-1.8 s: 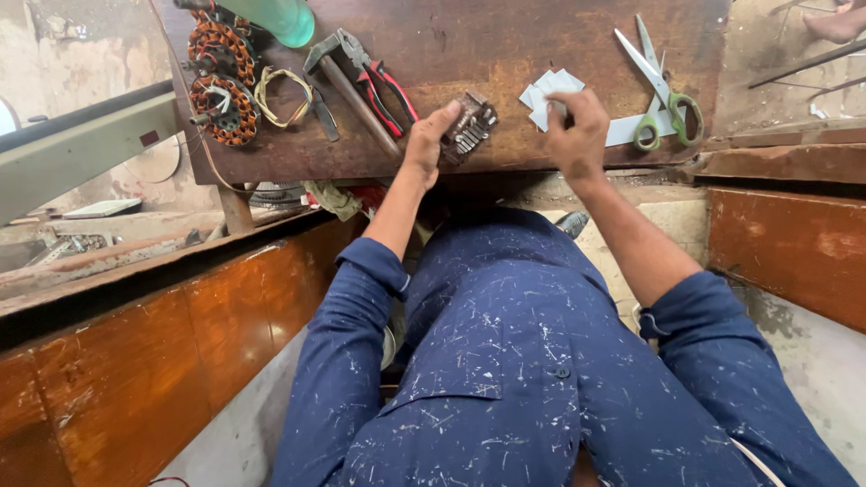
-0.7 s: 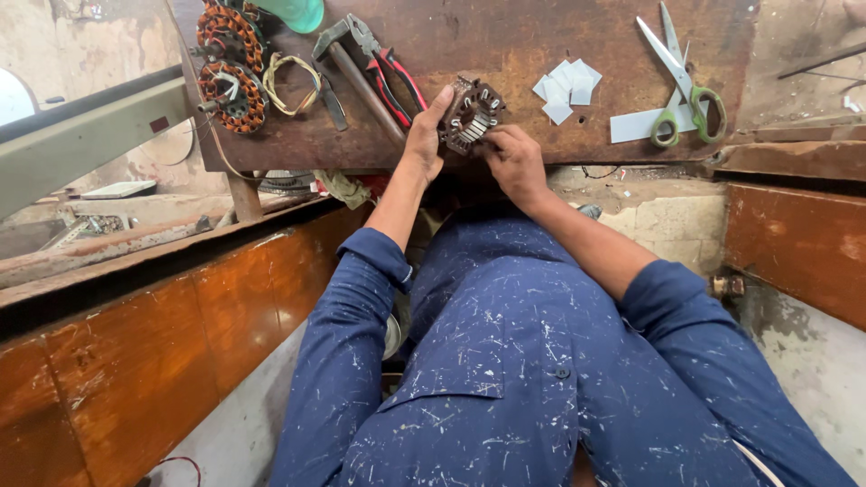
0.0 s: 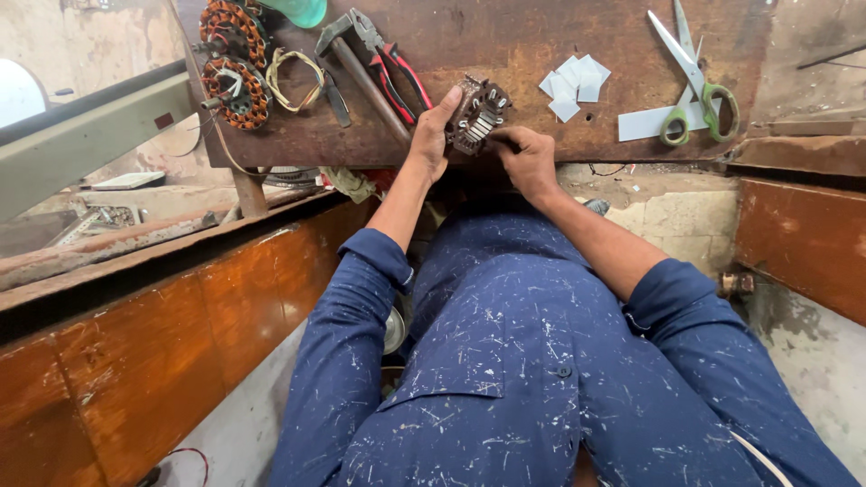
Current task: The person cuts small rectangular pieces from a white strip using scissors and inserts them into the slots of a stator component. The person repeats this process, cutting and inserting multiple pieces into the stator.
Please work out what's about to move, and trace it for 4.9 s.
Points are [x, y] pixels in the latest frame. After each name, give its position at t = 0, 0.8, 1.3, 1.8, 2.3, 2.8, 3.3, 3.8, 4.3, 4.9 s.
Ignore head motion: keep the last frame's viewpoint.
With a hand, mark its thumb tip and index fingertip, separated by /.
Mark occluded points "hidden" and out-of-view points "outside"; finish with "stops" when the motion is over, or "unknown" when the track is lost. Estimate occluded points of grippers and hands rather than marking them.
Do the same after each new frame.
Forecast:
brown slotted stator core: [478, 115] [490, 123] [479, 125] [455, 130] [453, 131] [455, 136] [462, 137] [484, 124] [472, 117] [470, 117]
small white insulation piece: hidden [560, 103] [550, 116] [480, 155] [467, 153] hidden hidden hidden hidden hidden
small white insulation piece: hidden hidden hidden hidden hidden hidden hidden [582, 92] [512, 132] [489, 138]
left hand: [454, 91]/[475, 103] [485, 106]/[488, 127] [459, 95]/[480, 99] [423, 103]/[450, 105] [421, 108]/[446, 110] [426, 117]/[451, 116] [442, 125]/[456, 121] [473, 123]/[483, 128] [439, 99]/[455, 101] [440, 98]/[454, 102]
right hand: [492, 142]/[492, 133] [553, 117]/[570, 102] [559, 123]/[553, 109] [481, 167]/[489, 158] [466, 159]/[473, 154] [474, 159]/[479, 142] [545, 101]/[556, 85] [586, 91]/[585, 79] [507, 145]/[518, 131] [488, 140]/[494, 138]

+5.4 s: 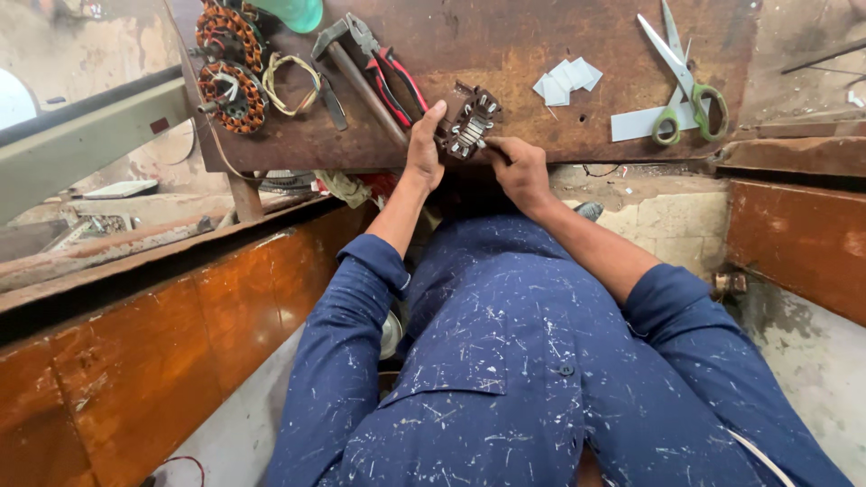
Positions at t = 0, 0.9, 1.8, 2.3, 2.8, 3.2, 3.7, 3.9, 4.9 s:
brown slotted stator core: [468, 123] [484, 127] [539, 143] [539, 143] [539, 143] [539, 143] [539, 143] [539, 143] [459, 121]
green-handled scissors: [685, 84] [685, 84] [679, 77] [552, 164] [550, 163] [552, 156] [637, 84] stops
small white insulation piece: hidden [575, 74] [513, 94] [535, 92] [536, 104] [542, 117] [535, 134] [535, 143] [489, 131]
left hand: [439, 106]/[457, 110] [469, 121]/[473, 133] [511, 89]/[515, 70] [533, 89]/[537, 68] [536, 94]/[539, 74] [539, 108]/[545, 90] [523, 124]/[528, 113] [525, 129]/[530, 122] [457, 97]/[456, 77]
right hand: [486, 150]/[488, 138] [568, 82]/[586, 68] [670, 122]/[701, 93] [523, 224]/[544, 148] [523, 217]/[548, 141] [525, 210]/[550, 131] [591, 134]/[615, 98] [534, 171]/[548, 140] [495, 143]/[493, 140]

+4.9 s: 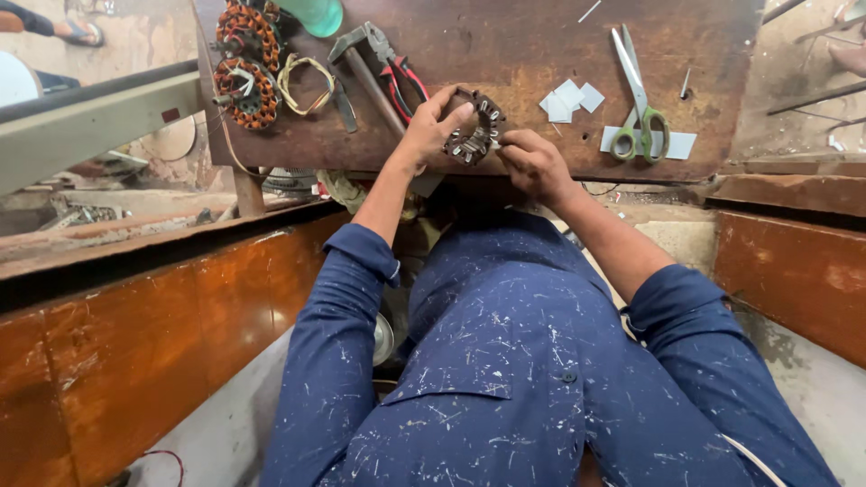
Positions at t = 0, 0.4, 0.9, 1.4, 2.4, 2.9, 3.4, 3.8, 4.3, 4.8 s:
brown slotted stator core: [472, 129] [465, 129] [479, 128] [512, 136] [528, 143] [528, 143] [528, 143] [528, 143] [528, 143] [484, 130]
green-handled scissors: [640, 106] [640, 106] [640, 106] [640, 106] [553, 176] [557, 172] [553, 165] [631, 114] [624, 111] [624, 111]
small white insulation piece: [497, 143] [504, 140] [512, 136] [523, 142] [539, 110] [539, 115] [537, 127] [538, 150] [537, 157] [503, 146]
left hand: [467, 109]/[467, 91] [476, 112]/[469, 89] [492, 119]/[476, 87] [520, 130]/[523, 116] [535, 105]/[538, 86] [542, 105]/[544, 87] [538, 121]/[543, 101] [528, 138]/[534, 128] [529, 155]/[534, 147] [480, 111]/[479, 91]
right hand: [501, 155]/[500, 151] [496, 142]/[502, 143] [524, 137]/[522, 138] [544, 147]/[544, 134] [524, 226]/[553, 152] [527, 222]/[560, 148] [520, 212]/[556, 133] [598, 150]/[612, 119] [543, 165]/[546, 159] [506, 158]/[510, 154]

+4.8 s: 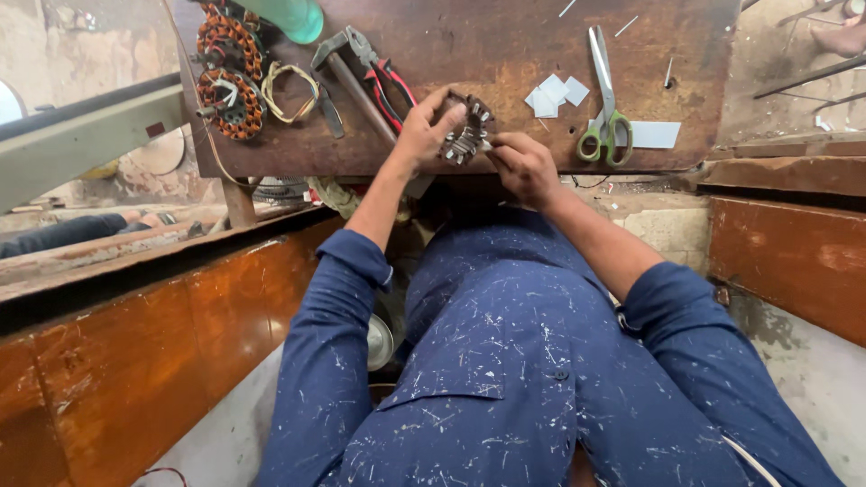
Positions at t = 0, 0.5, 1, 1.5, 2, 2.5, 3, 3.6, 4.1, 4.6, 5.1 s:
brown slotted stator core: [464, 130] [455, 129] [452, 131] [449, 132] [458, 134] [466, 131] [519, 137] stops
green-handled scissors: [608, 106] [608, 106] [608, 106] [608, 106] [608, 106] [608, 106] [608, 106] [588, 105] [542, 169] stops
small white insulation piece: hidden hidden hidden hidden hidden [559, 85] [543, 108] [523, 105] [522, 106] [522, 109] [528, 126]
left hand: [461, 111]/[460, 91] [462, 110]/[458, 89] [464, 111]/[459, 89] [466, 114]/[459, 90] [465, 116]/[469, 93] [474, 131]/[468, 98] [530, 129]/[524, 104] [520, 103]/[523, 84] [522, 99]/[525, 81] [521, 103]/[524, 85] [526, 122]/[528, 102]
right hand: [489, 156]/[493, 152] [483, 150]/[483, 149] [483, 144]/[490, 145] [489, 158]/[488, 143] [487, 152]/[487, 140] [555, 94]/[564, 82] [560, 117]/[555, 118] [579, 151]/[594, 108] [517, 220]/[534, 149] [519, 220]/[535, 158] [518, 201]/[539, 137]

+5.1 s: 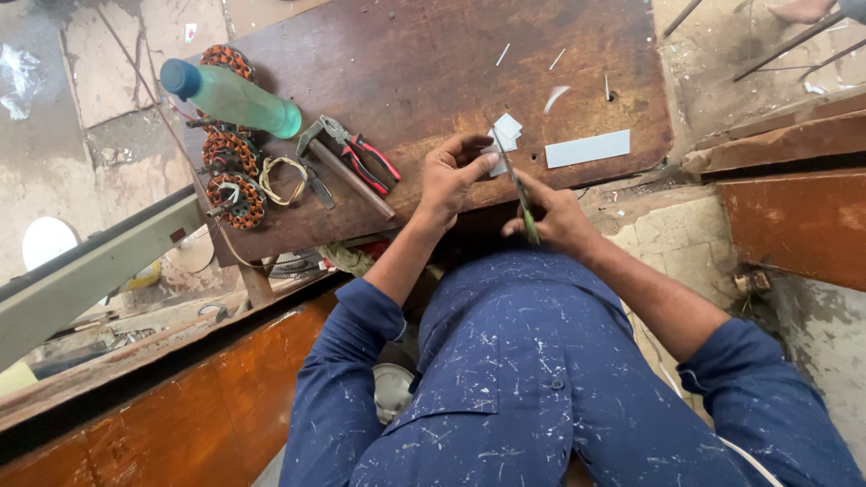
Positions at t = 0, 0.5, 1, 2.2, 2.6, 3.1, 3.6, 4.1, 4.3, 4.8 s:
brown slotted stator core: [463, 173] [463, 173] [463, 173] [420, 180] [425, 180] [430, 180] [439, 183] [444, 184] stops
green-handled scissors: [518, 193] [558, 127] stops
small white insulation piece: [495, 161] [495, 185] [492, 187] [457, 186] hidden hidden hidden hidden hidden hidden
left hand: [492, 158]/[491, 140] [484, 177]/[488, 170] [482, 188]/[486, 183] [419, 162]/[426, 151] [425, 163]/[430, 150] [427, 164]/[427, 149] [443, 172]/[430, 158] [450, 177]/[427, 166] [450, 178]/[431, 166] [442, 170]/[405, 158]
right hand: [504, 228]/[511, 167] [502, 200]/[500, 176] [494, 194]/[493, 183] [459, 189]/[460, 186] [452, 198]/[454, 193] [463, 192]/[459, 179] [465, 189]/[469, 180] [461, 186]/[457, 192] [460, 186]/[457, 192] [506, 139]/[521, 128]

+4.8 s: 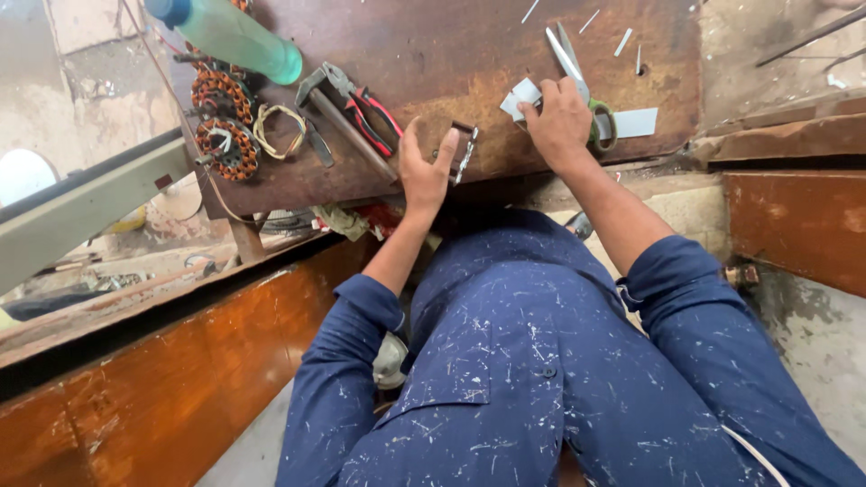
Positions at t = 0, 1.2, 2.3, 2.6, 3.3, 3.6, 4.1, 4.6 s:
brown slotted stator core: [457, 152] [468, 156] [468, 156] [468, 156] [467, 137] [445, 155] [432, 154] [434, 154]
green-handled scissors: [583, 92] [530, 166] [531, 154] [574, 92] stops
small white insulation piece: [528, 93] [502, 103] [506, 115] [510, 131] [503, 147] [463, 175] hidden hidden
left hand: [453, 133]/[415, 116] [498, 99]/[499, 81] [505, 110]/[505, 86] [498, 121]/[503, 112] [491, 128]/[460, 94] [438, 133]/[434, 114] [425, 139]/[417, 117] [429, 144]/[420, 118]
right hand: [524, 105]/[542, 95] [519, 219]/[525, 148] [516, 197]/[532, 132] [541, 138]/[552, 105] [507, 154]/[512, 149] [466, 186]/[467, 180] [453, 168]/[460, 168] [460, 182]/[460, 157]

